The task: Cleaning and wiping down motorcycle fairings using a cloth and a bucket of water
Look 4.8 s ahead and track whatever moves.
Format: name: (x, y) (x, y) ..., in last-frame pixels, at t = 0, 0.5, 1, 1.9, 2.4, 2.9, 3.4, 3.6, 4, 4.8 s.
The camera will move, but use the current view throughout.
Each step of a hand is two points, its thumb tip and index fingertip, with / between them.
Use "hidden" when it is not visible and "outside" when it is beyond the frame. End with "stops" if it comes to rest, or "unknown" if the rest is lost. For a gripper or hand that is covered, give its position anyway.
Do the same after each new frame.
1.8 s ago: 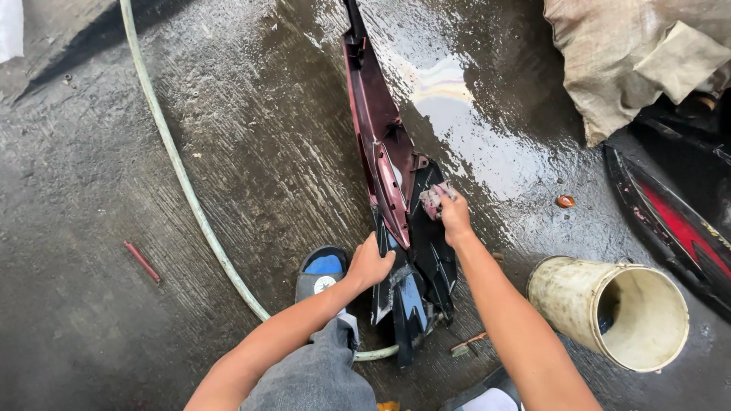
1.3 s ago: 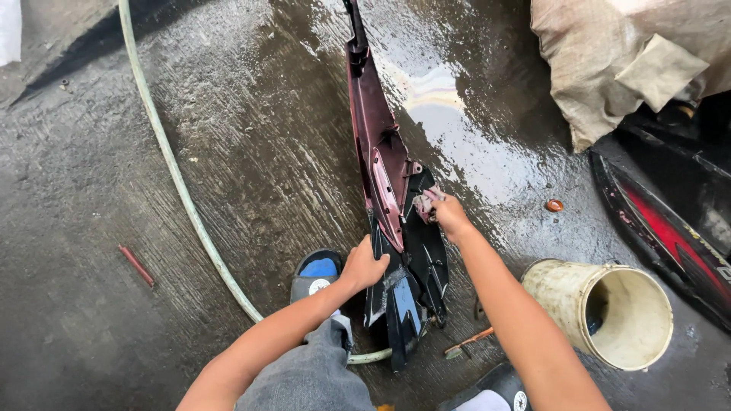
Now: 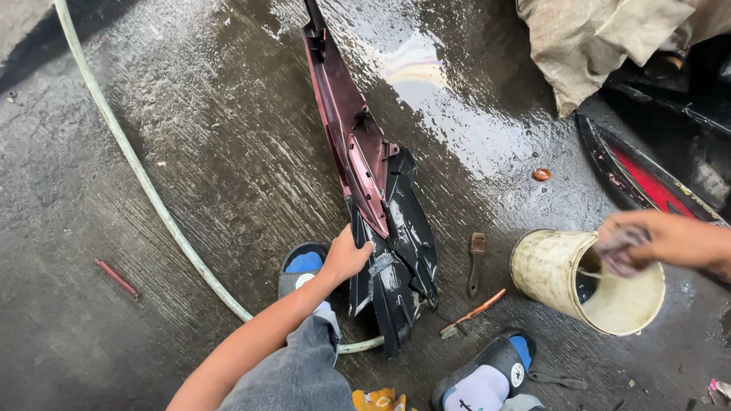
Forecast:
small pinkish-grey cloth: (620, 250) (378, 198) (387, 191) (386, 237) (378, 231) (369, 175) (364, 150) (364, 145) (367, 132) (375, 211)
left hand: (368, 245)/(364, 235) (367, 243)/(351, 228) (368, 242)/(351, 225) (366, 242)/(354, 232) stops
right hand: (633, 256)/(601, 248) (384, 208)/(371, 192) (394, 199)/(380, 191) (393, 246)/(379, 239) (386, 236)/(371, 230) (375, 193)/(362, 173) (375, 172)/(364, 153) (368, 173)/(363, 150) (369, 145)/(367, 113) (382, 211)/(376, 215)

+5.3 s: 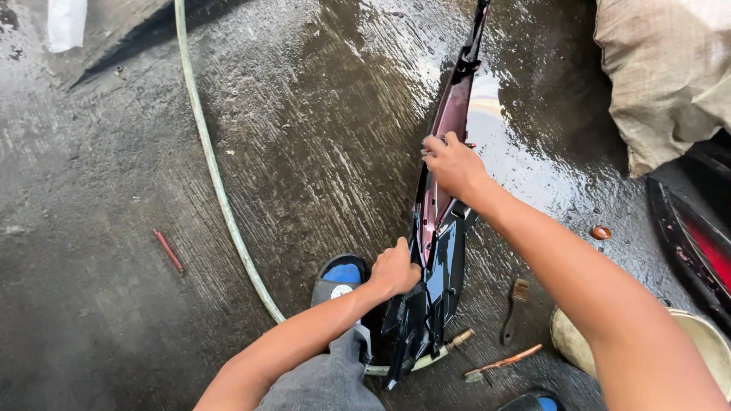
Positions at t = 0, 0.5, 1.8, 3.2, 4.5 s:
small pinkish-grey cloth: (428, 151) (428, 164) (440, 169) (456, 196) (637, 350)
right hand: (436, 161)/(434, 159) (426, 187)/(426, 184) (447, 193)/(440, 180) (456, 205)/(457, 187) (635, 354)/(624, 348)

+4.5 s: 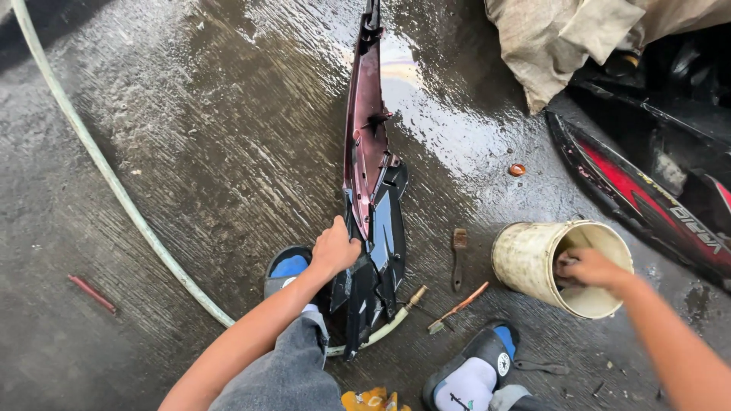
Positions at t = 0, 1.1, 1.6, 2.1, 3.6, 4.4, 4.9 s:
black and maroon motorcycle fairing: (369, 188) (367, 182) (367, 180) (369, 180) (388, 159) (286, 152) (310, 201)
small pinkish-grey cloth: (567, 267) (374, 242) (373, 238) (373, 237) (564, 261) (575, 236) (584, 217)
left hand: (352, 241)/(341, 235) (352, 241)/(342, 233) (349, 240)/(340, 232) (351, 241)/(343, 234) (375, 173)/(352, 172) (231, 171)/(218, 154) (255, 194)/(253, 170)
right hand: (565, 272)/(557, 268) (374, 249)/(369, 239) (373, 243)/(368, 238) (371, 245)/(373, 239) (568, 268)/(560, 244) (538, 259)/(529, 255) (580, 227)/(570, 218)

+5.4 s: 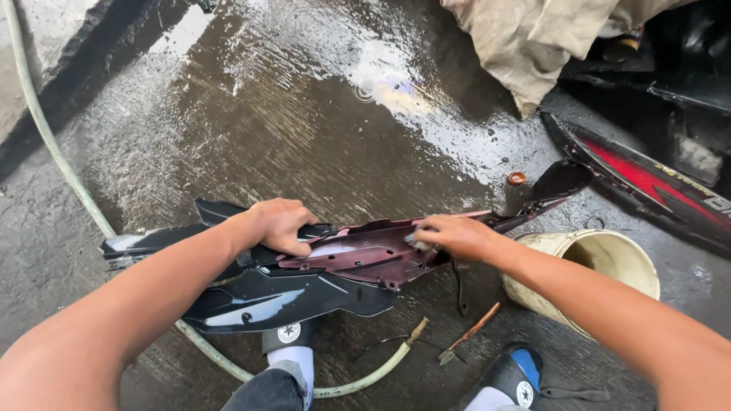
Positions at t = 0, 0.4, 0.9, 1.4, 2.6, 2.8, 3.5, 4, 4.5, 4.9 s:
black and maroon motorcycle fairing: (343, 260) (339, 262) (329, 264) (323, 269) (368, 155) (372, 166) (367, 190) (370, 195) (377, 195) (384, 193)
small pinkish-grey cloth: (420, 240) (435, 247) (431, 252) (450, 230) (467, 167) (477, 179) (645, 234) (558, 261) (570, 256) (629, 202)
left hand: (306, 251)/(297, 234) (303, 255)/(295, 238) (297, 256)/(288, 239) (290, 256)/(282, 240) (278, 185)/(281, 183) (299, 210)/(295, 197) (322, 224)/(299, 185) (385, 223)/(390, 163) (387, 228)/(396, 166) (384, 228)/(406, 158)
right hand: (434, 237)/(417, 235) (449, 251)/(432, 247) (455, 257)/(433, 260) (458, 227)/(452, 233) (466, 152)/(491, 124) (472, 164)/(493, 137) (652, 230)/(619, 214) (548, 272)/(554, 249) (570, 270)/(555, 250) (618, 218)/(617, 176)

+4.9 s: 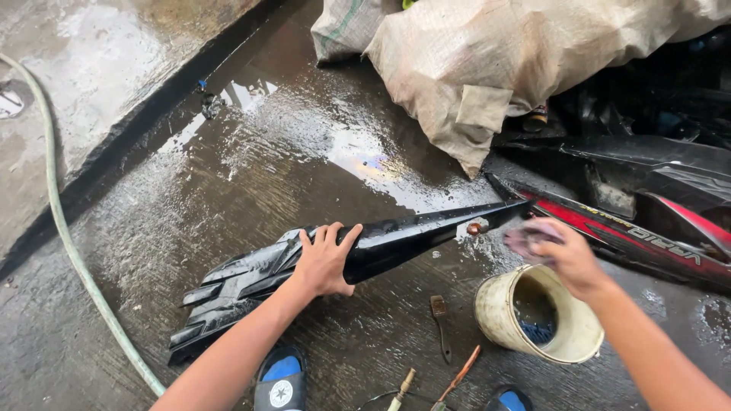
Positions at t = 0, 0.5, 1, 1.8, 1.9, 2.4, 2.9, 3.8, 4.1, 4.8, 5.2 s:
black and maroon motorcycle fairing: (343, 257) (318, 266) (338, 246) (306, 288) (317, 292) (324, 282) (359, 259) (381, 246) (396, 242) (385, 248) (434, 216)
small pinkish-grey cloth: (530, 241) (384, 229) (448, 215) (432, 265) (418, 286) (588, 253) (597, 204) (617, 199) (537, 192) (432, 233) (526, 202)
left hand: (346, 288)/(358, 226) (339, 284)/(350, 221) (371, 280)/(393, 187) (345, 300)/(396, 256) (342, 305)/(392, 265) (325, 320)/(329, 249) (331, 312)/(332, 229) (354, 303)/(351, 218) (387, 280)/(388, 212) (394, 271)/(418, 256) (433, 251)/(425, 218)
right hand: (524, 254)/(518, 222) (372, 252)/(370, 222) (439, 227)/(442, 188) (436, 272)/(437, 243) (420, 297)/(424, 262) (586, 263)/(595, 241) (558, 228)/(601, 204) (591, 216)/(647, 188) (521, 215)/(558, 174) (432, 240)/(437, 207) (489, 214)/(529, 197)

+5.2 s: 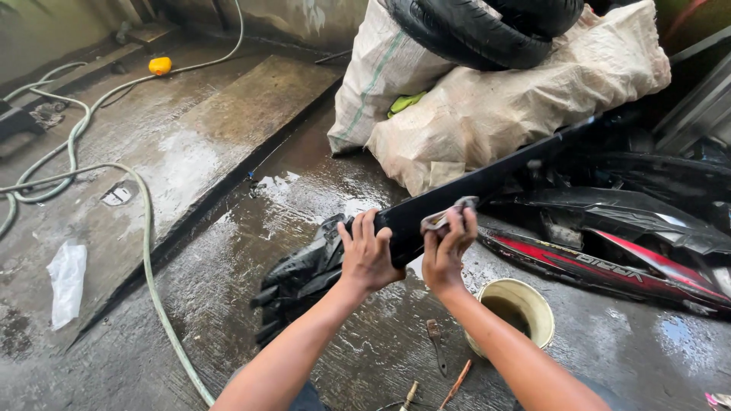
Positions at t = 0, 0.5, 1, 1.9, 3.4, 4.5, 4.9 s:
black and maroon motorcycle fairing: (394, 234) (392, 205) (318, 213) (296, 250) (332, 261) (309, 259) (314, 266)
small pinkish-grey cloth: (447, 217) (431, 176) (338, 165) (344, 241) (356, 259) (359, 264) (399, 257)
left hand: (399, 261)/(386, 233) (380, 232)/(346, 198) (311, 230)/(319, 231) (259, 246)/(298, 238) (280, 268)/(314, 250) (275, 277)/(306, 262) (273, 283)/(293, 264)
right hand: (428, 228)/(445, 212) (426, 171)/(423, 162) (328, 165)/(330, 156) (344, 253)/(340, 231) (357, 260)/(360, 248) (353, 265)/(357, 259) (398, 257)/(404, 253)

